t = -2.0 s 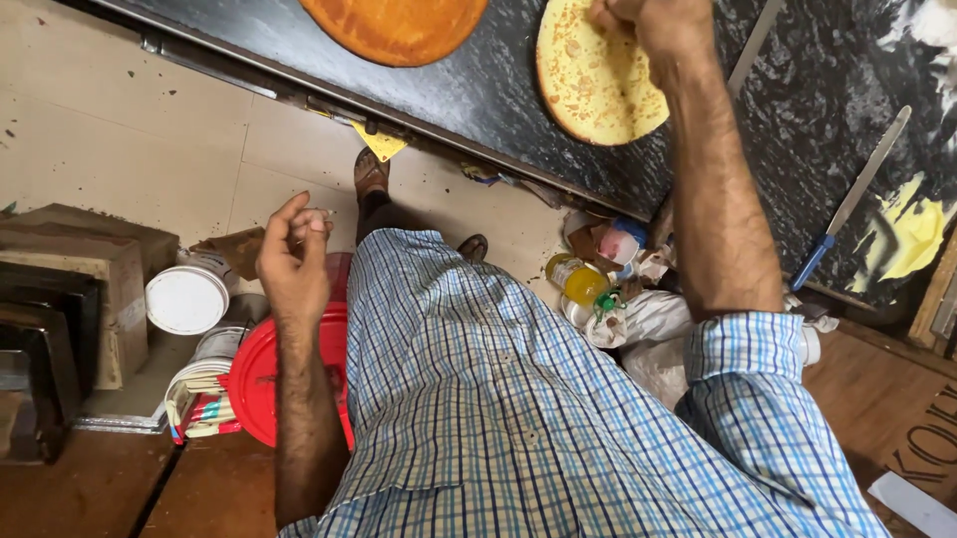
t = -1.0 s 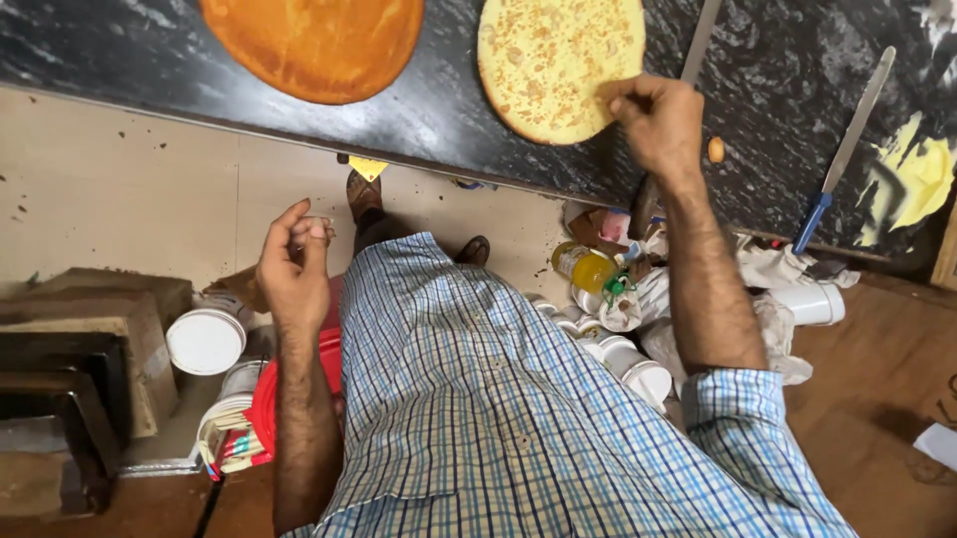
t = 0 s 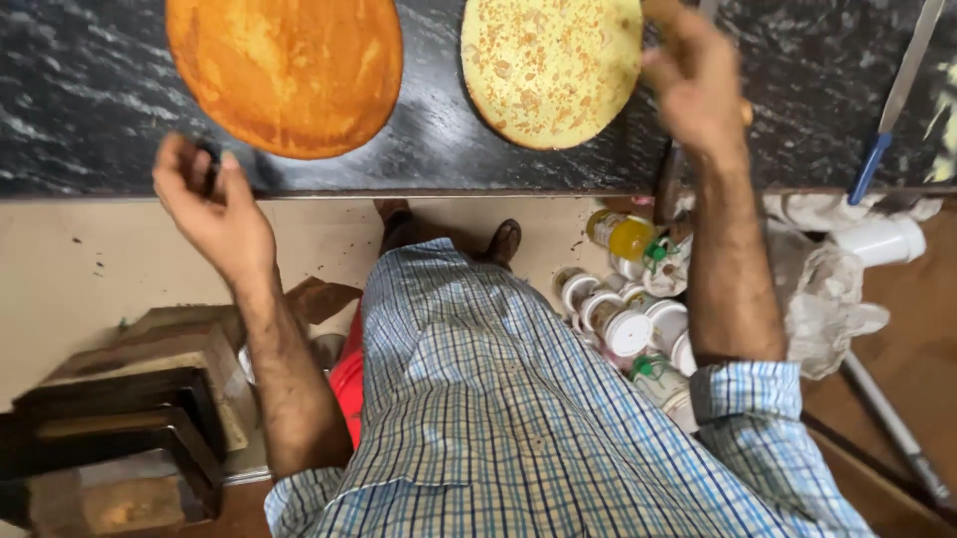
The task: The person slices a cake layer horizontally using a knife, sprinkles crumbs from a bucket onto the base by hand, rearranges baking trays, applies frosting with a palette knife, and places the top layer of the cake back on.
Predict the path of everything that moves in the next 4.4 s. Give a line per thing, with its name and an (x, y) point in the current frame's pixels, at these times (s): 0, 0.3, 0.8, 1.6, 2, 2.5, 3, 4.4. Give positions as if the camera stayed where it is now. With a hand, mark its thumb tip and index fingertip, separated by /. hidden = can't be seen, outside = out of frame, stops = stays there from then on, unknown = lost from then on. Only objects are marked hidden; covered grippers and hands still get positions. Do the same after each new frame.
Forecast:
golden-brown round cake top layer: (284, 57) (286, 31) outside (562, 30) (569, 25) (568, 26) (567, 38) (574, 0)
round cake layer with yellow frosting and crumbs: (550, 57) (550, 57) (550, 57) (550, 57) (550, 57) (550, 57) (556, 44) (537, 43)
left hand: (230, 161)/(181, 139) (235, 73)/(156, 56) (279, 47)/outside (463, 58)/(416, 9) (410, 66)/(386, 41) (416, 71)/(403, 52) (389, 70)/(374, 50) (519, 73)/(445, 0)
right hand: (657, 43)/outside (645, 62)/(655, 30) (605, 70)/(619, 30) (624, 38)/outside (530, 57)/outside (517, 66)/outside outside (597, 67)/(645, 30)

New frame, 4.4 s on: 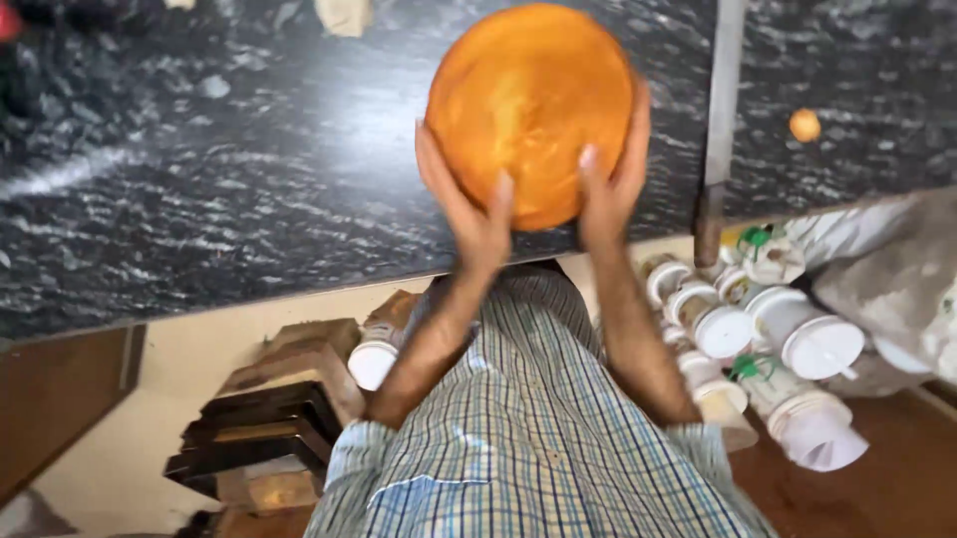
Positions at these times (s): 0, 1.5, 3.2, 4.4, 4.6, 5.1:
golden-brown round cake top layer: (529, 114) (430, 125) (217, 171) (214, 157) stops
round cake layer with yellow frosting and crumbs: (529, 120) (430, 129) hidden hidden hidden hidden
long knife with wooden handle: (722, 112) (722, 112) (722, 112) (892, 132) (767, 88) (654, 58)
crumpled beige cloth: (344, 15) (344, 15) hidden (167, 19) stops
small cake scrap: (804, 126) (804, 126) (804, 126) (804, 126) (804, 126) (623, 117)
left hand: (497, 178)/(414, 133) (288, 248)/(246, 222) (230, 141)/(156, 104) (165, 304)/(141, 305) (258, 352)/(256, 351) (290, 224)/(299, 226)
right hand: (580, 152)/(636, 94) (355, 161)/(352, 88) unknown

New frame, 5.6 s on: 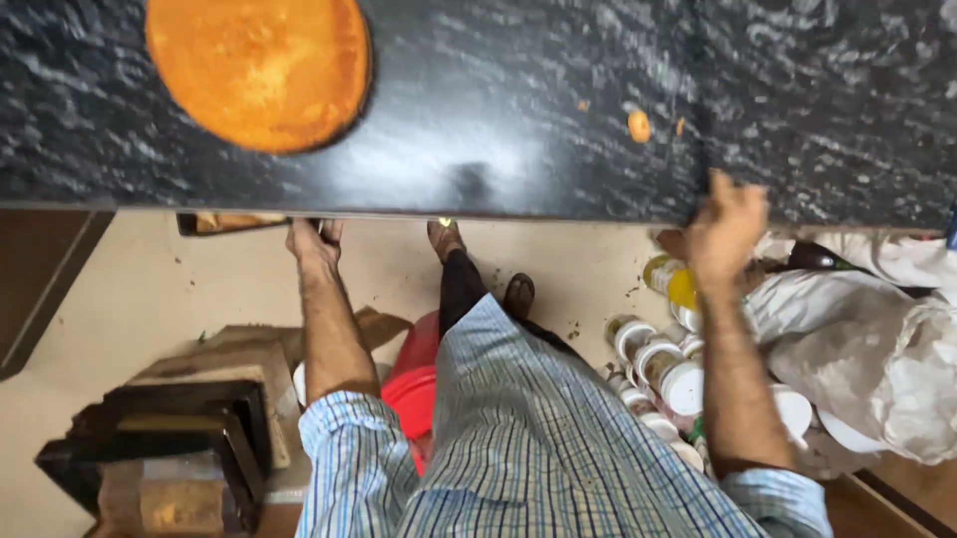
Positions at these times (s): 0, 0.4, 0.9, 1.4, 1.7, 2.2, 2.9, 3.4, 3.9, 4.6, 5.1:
long knife with wooden handle: (703, 105) (739, 93) (481, 266) (575, 136) outside outside stops
baking tray of cake trimmings: (239, 221) (336, 245) (385, 267) (249, 223) hidden hidden hidden hidden hidden hidden hidden
white bucket lid: hidden hidden hidden hidden hidden (674, 461) (674, 461) (641, 450) (653, 463) (673, 486) (692, 473)
left hand: (295, 191)/(304, 193) (339, 295)/(355, 295) (372, 328)/(380, 323) (261, 222)/(267, 220) (281, 211)/(285, 201) (560, 272)/(553, 226) (585, 360)/(583, 340) (627, 361)/(624, 347) (620, 356)/(613, 344) (584, 324)/(581, 315) (580, 334)/(576, 324)
right hand: (719, 201)/(720, 174) (736, 166)/(730, 153) (558, 302)/(525, 285) (625, 204)/(607, 174) (554, 48)/outside (575, 253)/(560, 235) (674, 463)/(679, 472) (643, 451)/(644, 459) unknown

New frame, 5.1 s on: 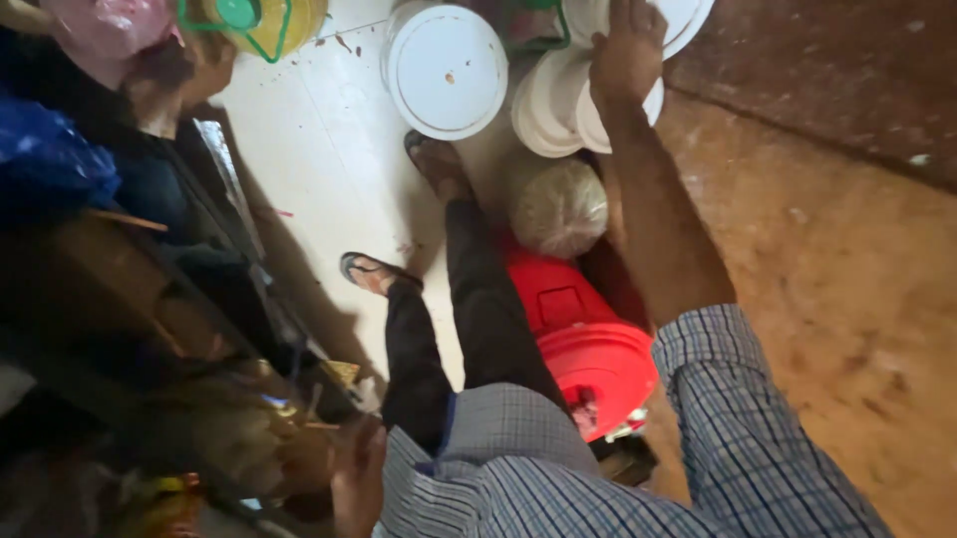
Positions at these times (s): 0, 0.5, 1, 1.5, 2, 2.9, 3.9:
white bucket lid: (658, 18) (582, 199) hidden hidden hidden hidden hidden
square gold cake board with brown back: hidden hidden hidden hidden (250, 385) (413, 469) outside
left hand: (377, 437)/(371, 418) outside/(267, 534) (390, 514)/(395, 503) (346, 384)/(347, 377) (263, 396)/(269, 381) (459, 454)/(462, 451) outside
right hand: (593, 41)/outside (388, 290)/(389, 261) (228, 380)/(208, 377) (177, 399)/(155, 402) (171, 423)/(145, 439) (332, 462)/(293, 448) outside

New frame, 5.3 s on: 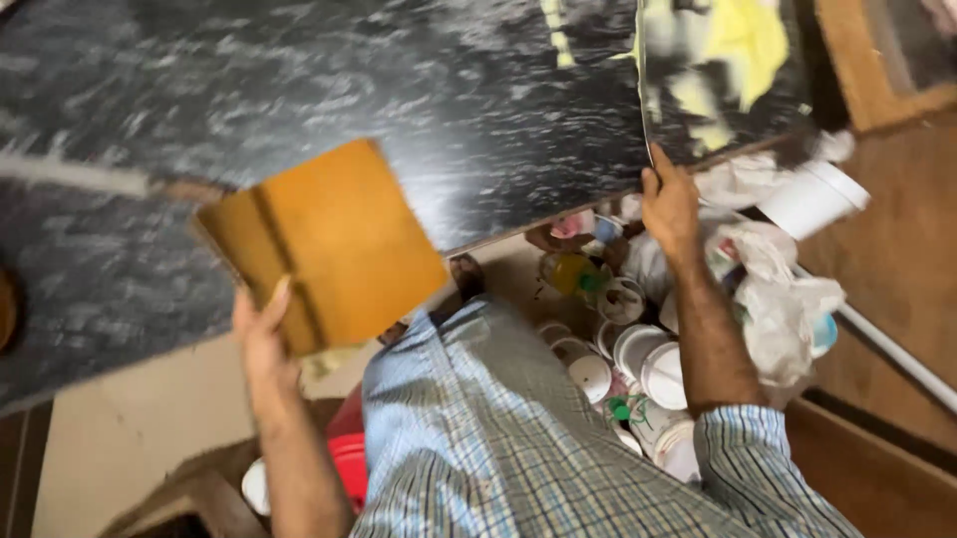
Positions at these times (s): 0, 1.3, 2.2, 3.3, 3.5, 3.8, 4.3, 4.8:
golden-brown round cake top layer: outside outside outside (50, 286) (36, 292) (36, 292) (36, 292) hidden
round cake layer with yellow frosting and crumbs: hidden hidden (13, 257) (58, 283) (36, 292) (36, 292) (36, 292) hidden
long knife with wooden handle: (97, 179) (97, 179) (97, 179) (97, 179) (134, 175) (179, 182) (163, 181) hidden
palette knife with blue handle: (644, 90) (547, 114) (480, 166) stops
square gold cake board with brown back: (321, 244) (191, 367) outside outside outside outside outside hidden
left hand: (287, 291)/(263, 262) (157, 455)/(156, 426) outside outside (16, 295)/outside (39, 288)/outside (40, 290)/outside (308, 426)/(296, 419)
right hand: (649, 172)/(655, 145) (566, 149)/(557, 120) outside (41, 280)/(15, 238) (174, 214)/(149, 170) (255, 234)/(248, 210) (243, 234)/(226, 198) (210, 418)/(222, 406)

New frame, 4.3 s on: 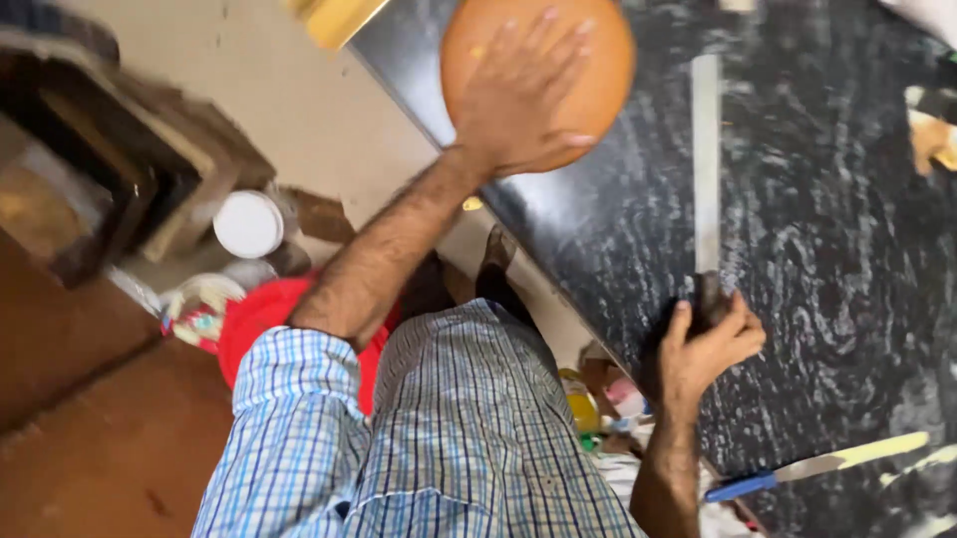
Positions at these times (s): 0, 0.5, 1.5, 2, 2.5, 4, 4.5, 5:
pinkish crumpled rag: (287, 349) (287, 349) (287, 349) (268, 390) (277, 393) (250, 441) (250, 441) hidden
black metal baking tray: (37, 217) hidden hidden hidden (153, 263) (244, 367) (219, 381) (219, 381)
stained brown baking paper: (30, 221) hidden hidden hidden (121, 286) (290, 405) (256, 408) (285, 412)
greasy printed newspaper liner: hidden hidden hidden hidden hidden (265, 353) (259, 358) (282, 338)
left hand: (594, 143)/(584, 43) (440, 350)/(426, 319) (283, 353)/(262, 363) (271, 389)/(264, 405) (276, 402)/(278, 409) (289, 405)/(292, 411) (288, 408)/(286, 410) (282, 431)/(273, 435)
right hand: (687, 304)/(732, 294) (425, 267)/(420, 251) (213, 184)/(223, 182) unknown

